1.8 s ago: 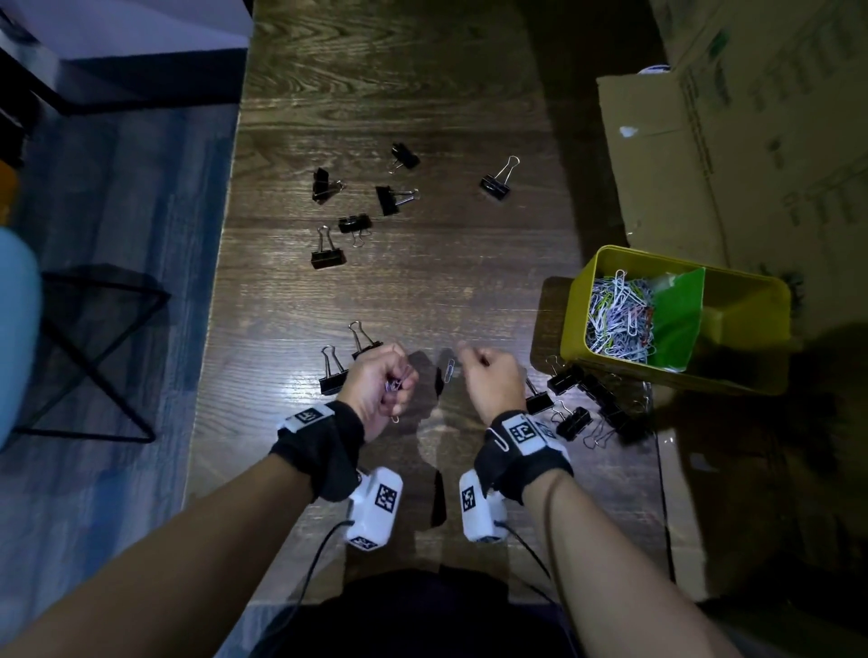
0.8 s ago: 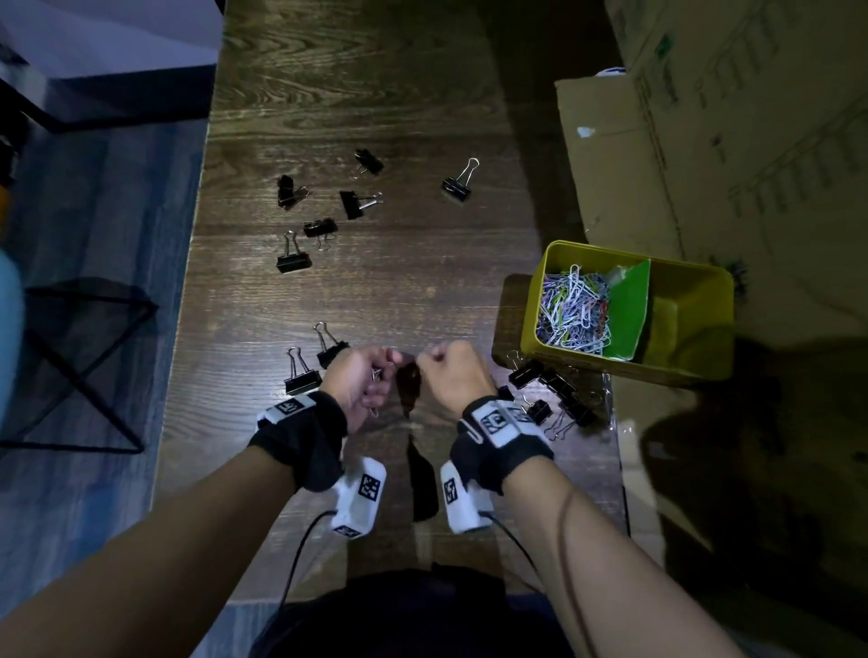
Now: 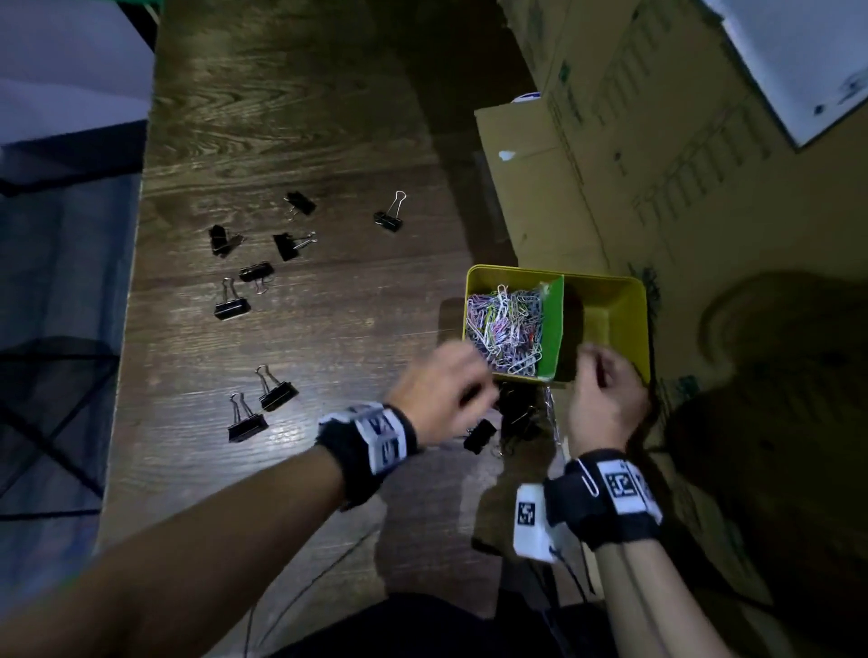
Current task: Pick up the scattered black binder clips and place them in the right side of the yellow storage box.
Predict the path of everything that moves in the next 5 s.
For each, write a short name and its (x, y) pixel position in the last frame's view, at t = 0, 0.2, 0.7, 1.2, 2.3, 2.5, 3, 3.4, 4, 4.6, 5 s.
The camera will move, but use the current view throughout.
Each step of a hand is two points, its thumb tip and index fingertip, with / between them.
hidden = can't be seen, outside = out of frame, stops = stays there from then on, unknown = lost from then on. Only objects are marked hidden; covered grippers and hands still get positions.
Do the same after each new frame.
black binder clip: (388, 220) (388, 220) (388, 220) (388, 220) (372, 237) (358, 261) hidden hidden hidden hidden hidden
black binder clip: (232, 308) (232, 308) (232, 308) (232, 308) (232, 308) (232, 308) (337, 296) hidden hidden hidden hidden
black binder clip: (247, 427) (247, 427) (247, 427) (247, 427) (247, 427) (247, 427) (247, 427) (306, 400) (257, 479) stops
black binder clip: (278, 395) (278, 395) (278, 395) (270, 399) (318, 318) (318, 318) (318, 318) hidden hidden hidden hidden
black binder clip: (464, 395) (464, 395) (407, 371) (394, 351) (394, 351) (394, 351) hidden hidden hidden hidden hidden
black binder clip: hidden hidden hidden (381, 397) (398, 461) stops
left hand: (496, 382)/(486, 386) (496, 469)/(527, 448) (423, 456)/(446, 419) (311, 442)/(288, 380) (300, 272)/(315, 259) (284, 191)/(283, 167) (262, 270)/(274, 255) (322, 345)/(329, 316) (328, 388)/(326, 382) (287, 365)/(308, 357) (328, 393)/(306, 364)
right hand: (585, 340)/(580, 336) (585, 349)/(576, 354) (462, 413)/(462, 416) (371, 440)/(390, 349) (351, 253)/(380, 223) (343, 275)/(361, 249) (306, 291)/(328, 255) (332, 362)/(341, 341) (376, 400)/(375, 375) (361, 365)/(369, 363) (360, 411)/(379, 395)

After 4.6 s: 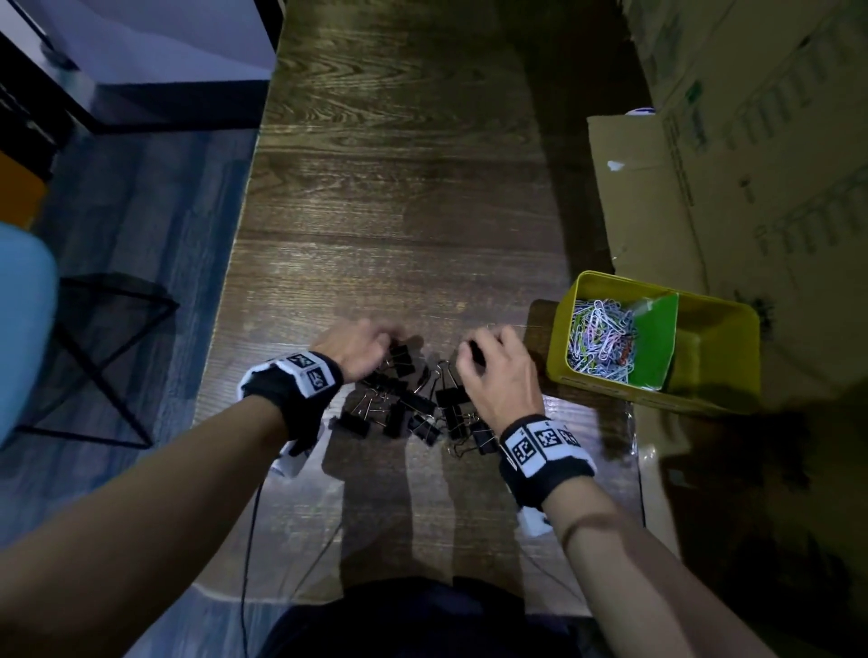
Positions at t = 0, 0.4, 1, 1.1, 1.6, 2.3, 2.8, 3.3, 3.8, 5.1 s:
yellow storage box: (655, 342) (655, 342) (655, 342) (655, 342) (655, 342) (542, 302) (466, 302) stops
left hand: (387, 333)/(404, 329) (415, 368)/(393, 336) (480, 260)/(472, 268) (568, 268)/(560, 268) (748, 321)/(712, 331) (375, 338)/(379, 321) (381, 414)/(388, 390) (354, 386)/(372, 371) (413, 408)/(408, 388) (514, 295)/(524, 277)
right hand: (466, 344)/(470, 344) (447, 390)/(463, 378) (538, 310)/(546, 312) (627, 302)/(640, 307) (746, 357)/(731, 340) (616, 353)/(627, 298) (513, 403)/(510, 376) (483, 430)/(473, 393) (506, 407)/(518, 407) (518, 280)/(533, 272)

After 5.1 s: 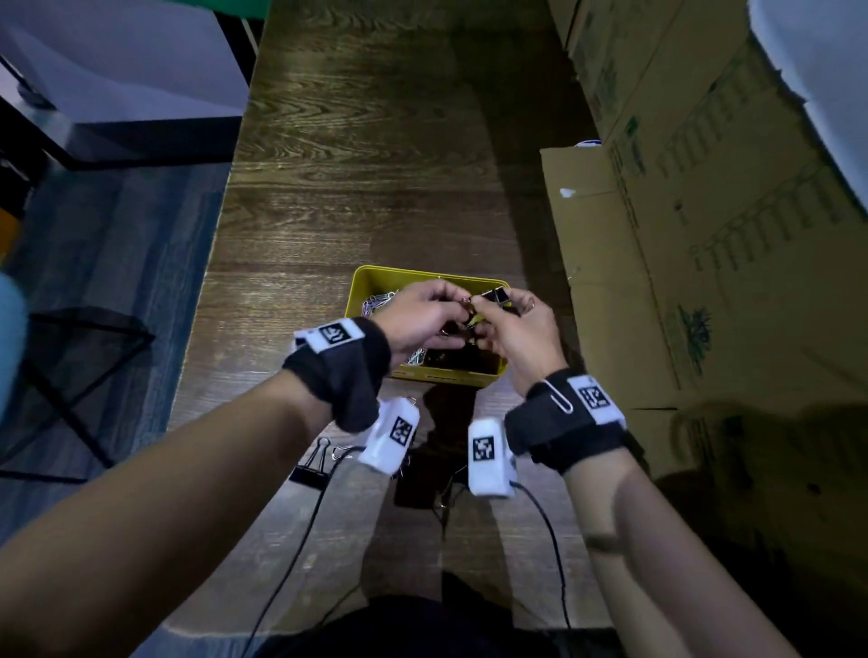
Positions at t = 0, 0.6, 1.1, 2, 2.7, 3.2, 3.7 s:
black binder clip: (309, 476) (309, 476) (314, 478) (318, 442) hidden hidden hidden
black binder clip: (393, 461) (393, 461) (393, 461) (395, 457) (402, 454) (489, 329) hidden
left hand: (466, 317)/(475, 300) (430, 321)/(438, 313) (331, 502)/(344, 438) (339, 434)/(330, 423) (376, 486)/(378, 439) (453, 333)/(446, 336) (472, 309)/(478, 288)
right hand: (470, 302)/(485, 294) (454, 315)/(462, 305) (456, 506)/(442, 456) (393, 478)/(391, 422) (392, 472)/(391, 442) (469, 349)/(480, 315) (464, 315)/(465, 286)

